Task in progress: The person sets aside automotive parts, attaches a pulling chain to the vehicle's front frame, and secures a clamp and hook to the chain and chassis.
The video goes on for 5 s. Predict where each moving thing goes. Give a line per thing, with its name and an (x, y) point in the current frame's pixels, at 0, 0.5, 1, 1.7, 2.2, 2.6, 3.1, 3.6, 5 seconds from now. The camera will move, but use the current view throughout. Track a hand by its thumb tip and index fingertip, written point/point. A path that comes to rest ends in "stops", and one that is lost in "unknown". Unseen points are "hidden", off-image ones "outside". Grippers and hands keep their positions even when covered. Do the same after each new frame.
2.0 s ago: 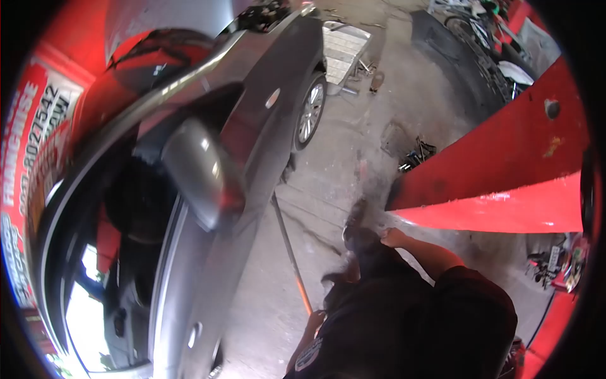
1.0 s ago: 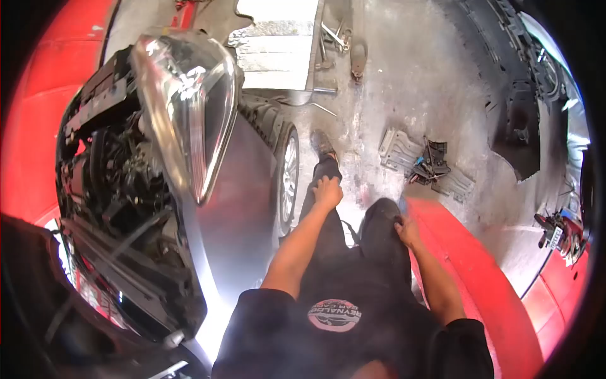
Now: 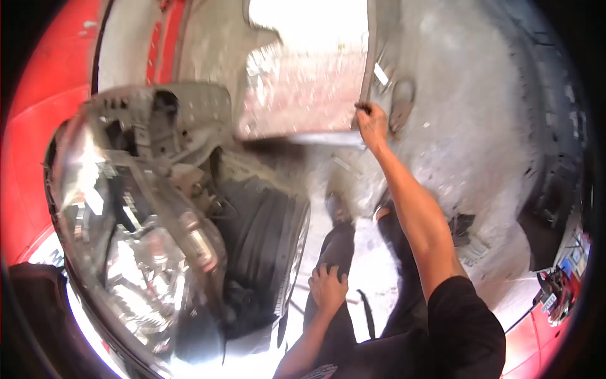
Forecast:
left hand: (343, 277)/(336, 268) (384, 285)/(376, 261) (453, 218)/(441, 213) (510, 47)/(499, 51) unknown

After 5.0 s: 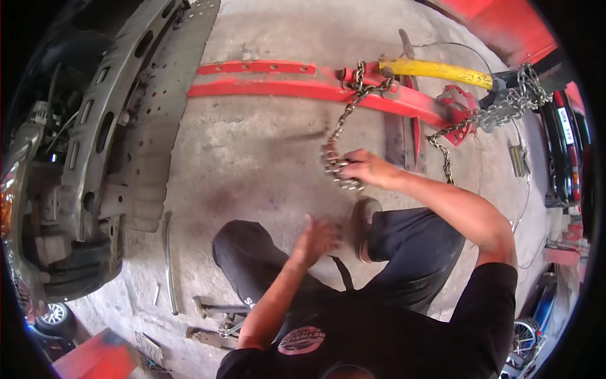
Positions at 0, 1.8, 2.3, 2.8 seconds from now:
steel pulling chain with hook: (335, 142) (208, 168) (204, 164) (229, 146)
left hand: (306, 215)/(332, 219) (121, 245)/(118, 240) (111, 226)/(111, 225) (119, 218)/(115, 217)
right hand: (345, 173)/(343, 172) (268, 132)/(270, 118) (245, 143)/(252, 131) (241, 146)/(241, 138)

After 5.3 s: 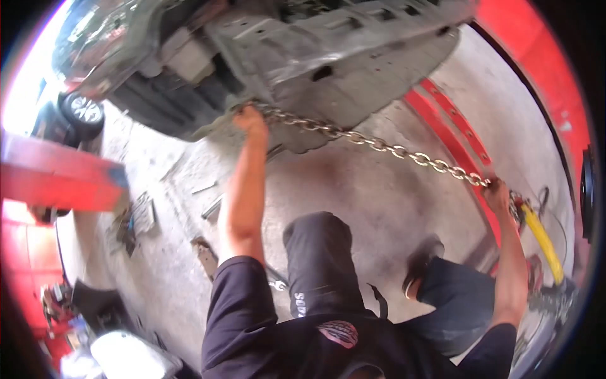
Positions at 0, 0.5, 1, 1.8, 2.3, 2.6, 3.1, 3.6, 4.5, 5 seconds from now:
steel pulling chain with hook: (388, 149) (375, 139) (394, 151) (384, 147) (380, 152) (381, 147) (375, 142) (384, 144) (381, 151) (357, 136)
right hand: (485, 185)/(487, 184) (471, 181)/(477, 181) (477, 190)/(484, 191) (473, 190)/(477, 189) (485, 203)/(488, 204) (472, 186)/(479, 187) (462, 182)/(466, 182) (459, 189)/(464, 182) (434, 182)/(441, 177) (432, 179)/(439, 175)

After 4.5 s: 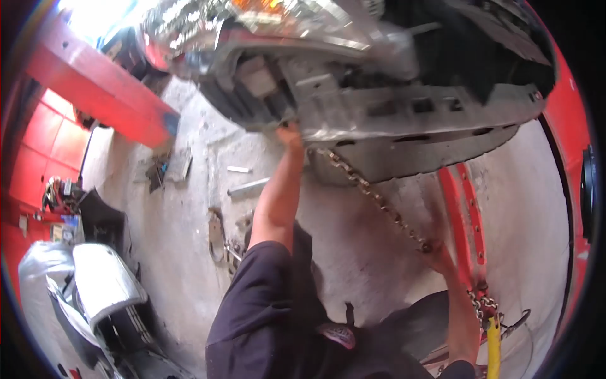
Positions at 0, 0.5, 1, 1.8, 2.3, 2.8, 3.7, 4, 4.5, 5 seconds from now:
steel pulling chain with hook: (386, 208) (368, 190) (361, 187) (363, 187) (374, 196) (386, 202) (372, 195) (367, 189) (366, 188) (360, 187)
left hand: (292, 122)/(293, 118) (302, 117)/(297, 116) (292, 117)/(290, 114) (296, 108)/(296, 105) (296, 105)/(298, 103) (299, 105)/(299, 105) (291, 107)/(294, 111) (298, 118)/(298, 116) (297, 126)/(300, 124) (297, 120)/(299, 119)
right hand: (416, 253)/(425, 252) (417, 250)/(425, 250) (412, 243)/(422, 246) (402, 236)/(412, 236) (404, 233)/(413, 233) (410, 235)/(416, 233) (409, 234)/(416, 235) (409, 234)/(415, 237) (409, 233)/(416, 235) (397, 232)/(407, 234)

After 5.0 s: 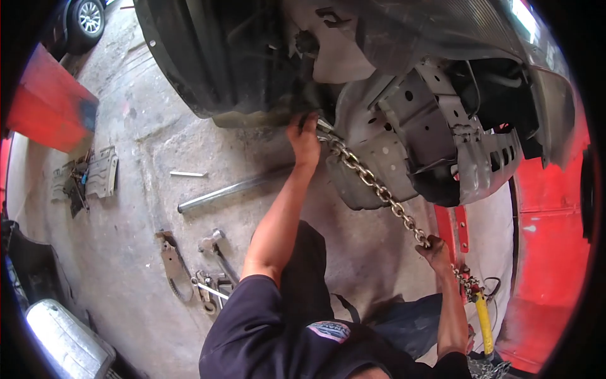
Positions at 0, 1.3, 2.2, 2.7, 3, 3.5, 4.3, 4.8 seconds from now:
steel pulling chain with hook: (398, 209) (399, 209) (393, 234) (392, 233) (394, 231) (402, 236) (429, 251) (427, 246)
left hand: (313, 114)/(312, 112) (318, 109)/(318, 110) (315, 121)/(317, 117) (319, 123)/(323, 117) (322, 120)/(322, 119) (356, 134)/(350, 134) (407, 157)/(407, 150) (404, 131)/(404, 128)
right hand: (417, 245)/(426, 245) (408, 236)/(417, 236) (406, 245)/(406, 239) (405, 248)/(404, 242) (404, 247)/(406, 242) (402, 248)/(405, 241) (444, 262)/(443, 259) (445, 254)/(444, 251)

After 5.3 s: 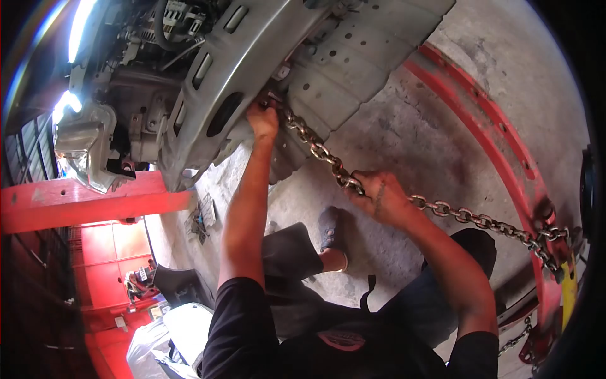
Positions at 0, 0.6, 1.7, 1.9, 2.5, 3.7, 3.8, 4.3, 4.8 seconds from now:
steel pulling chain with hook: (354, 186) (347, 190) (412, 205) (413, 205) (410, 187) (410, 187) (410, 188) (360, 189) (358, 174)
left hand: (273, 101)/(269, 93) (280, 98)/(273, 90) (286, 101)/(274, 92) (277, 103)/(273, 99) (271, 89)/(263, 92) (284, 101)/(276, 97) (286, 102)/(277, 97) (281, 108)/(271, 101) (278, 82)/(266, 87)
right hand: (351, 193)/(352, 183) (348, 198)/(348, 187) (354, 208)/(353, 193) (356, 206)/(354, 191) (348, 172)/(351, 165) (346, 174)/(351, 168) (346, 176)/(351, 170) (354, 195)/(362, 186) (354, 184)/(357, 174)

